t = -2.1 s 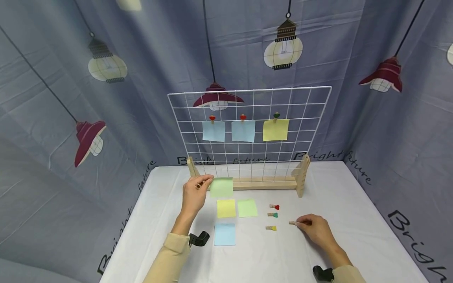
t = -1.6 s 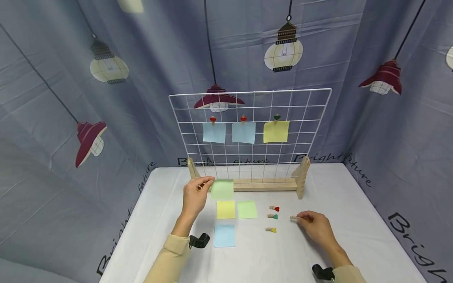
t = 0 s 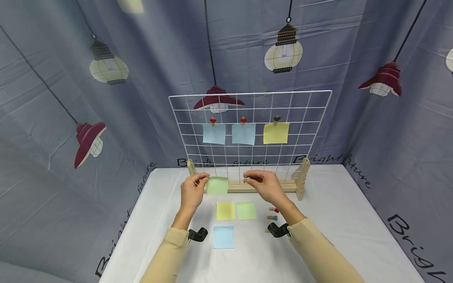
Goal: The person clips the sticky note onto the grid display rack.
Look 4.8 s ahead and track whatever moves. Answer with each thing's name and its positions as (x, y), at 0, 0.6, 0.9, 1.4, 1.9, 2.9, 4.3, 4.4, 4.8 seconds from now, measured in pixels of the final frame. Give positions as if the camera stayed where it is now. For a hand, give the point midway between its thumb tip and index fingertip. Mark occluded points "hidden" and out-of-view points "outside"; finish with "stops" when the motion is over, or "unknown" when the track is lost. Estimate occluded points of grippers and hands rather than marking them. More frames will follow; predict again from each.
light green sticky note: (217, 186) (210, 175) (210, 170) (207, 165) stops
wooden clip with white heart: (246, 179) (225, 171) (217, 164) (211, 158) (209, 154) stops
left hand: (214, 176) (207, 167) (207, 162) (203, 158) stops
right hand: (251, 179) (231, 169) (223, 162) (216, 156) (215, 152) stops

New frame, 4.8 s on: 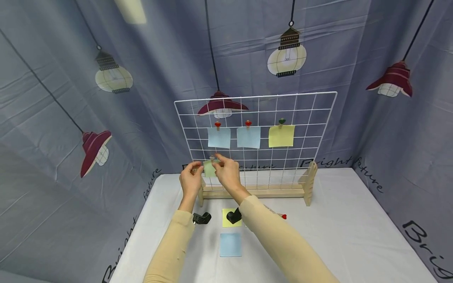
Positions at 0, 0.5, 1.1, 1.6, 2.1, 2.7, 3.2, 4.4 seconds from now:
left hand: (208, 164) (208, 169) (214, 173) (219, 176) (224, 183) (226, 188) (225, 193) (223, 208)
right hand: (219, 158) (218, 162) (226, 170) (236, 176) (243, 180) (257, 183) (274, 186) (294, 195)

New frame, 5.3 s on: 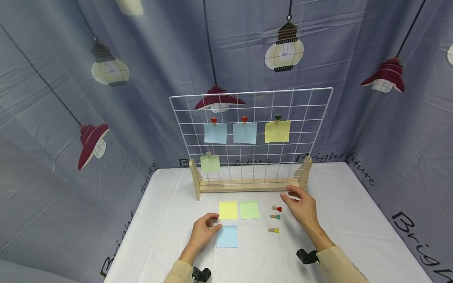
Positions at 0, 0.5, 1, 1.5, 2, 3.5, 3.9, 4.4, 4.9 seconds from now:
blue sticky note: (227, 237) (227, 236) (226, 235) (226, 230) (225, 226) (230, 210) (231, 208) (231, 206) (232, 201)
wooden clip with red heart: (277, 208) (277, 208) (277, 208) (277, 208) (277, 208) (277, 208) (280, 207) (283, 200) (280, 194)
left hand: (226, 222) (227, 227) (226, 224) (226, 218) (225, 215) (228, 201) (229, 199) (230, 197) (230, 191)
right hand: (290, 191) (288, 191) (288, 191) (289, 194) (288, 198) (286, 209) (287, 207) (288, 198) (285, 190)

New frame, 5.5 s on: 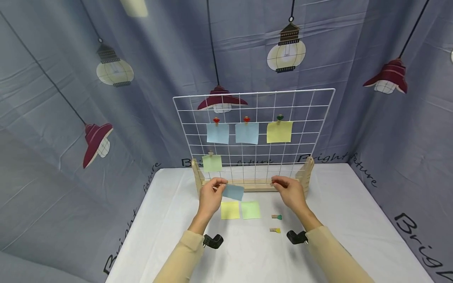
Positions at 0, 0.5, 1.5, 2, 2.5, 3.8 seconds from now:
blue sticky note: (234, 192) (236, 187) (236, 173) (236, 167) stops
wooden clip with red heart: (273, 184) (266, 177) (251, 163) (244, 158) (242, 155) (238, 154)
left hand: (232, 184) (233, 178) (233, 166) (233, 162) (232, 160) (232, 157)
right hand: (280, 181) (272, 174) (257, 161) (249, 157) (248, 154) (242, 152)

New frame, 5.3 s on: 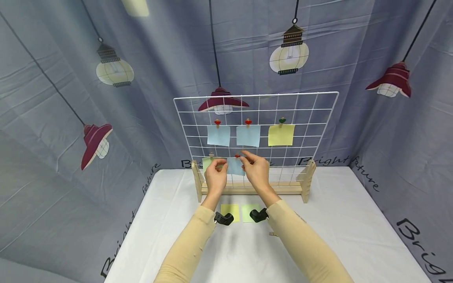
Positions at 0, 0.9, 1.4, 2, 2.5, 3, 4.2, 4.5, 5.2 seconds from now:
left hand: (233, 162) (232, 170) (229, 172) (226, 176) (225, 180) (226, 187) (229, 201) (230, 206) (226, 207)
right hand: (246, 154) (260, 160) (268, 164) (282, 171) (295, 178) (296, 183) (294, 191) stops

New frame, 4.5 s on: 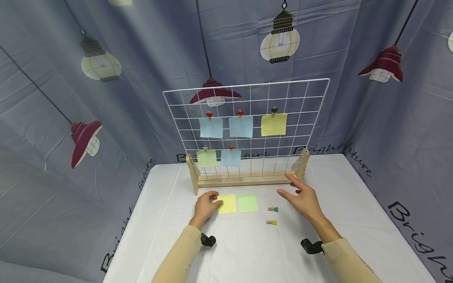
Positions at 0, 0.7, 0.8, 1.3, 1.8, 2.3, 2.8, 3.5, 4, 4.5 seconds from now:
yellow sticky note: (227, 204) (225, 206) (224, 206) (223, 200) (226, 193) (230, 185) (233, 181) (235, 181) (238, 181) (239, 179)
wooden clip with teal heart: (273, 209) (273, 209) (273, 209) (273, 209) (273, 209) (273, 209) (273, 209) (276, 201) (274, 185) (276, 169)
left hand: (226, 198) (222, 199) (221, 199) (220, 193) (224, 185) (227, 177) (230, 172) (233, 171) (236, 171) (237, 170)
right hand: (288, 182) (289, 185) (289, 185) (287, 189) (281, 196) (280, 207) (281, 210) (283, 203) (282, 185) (283, 167)

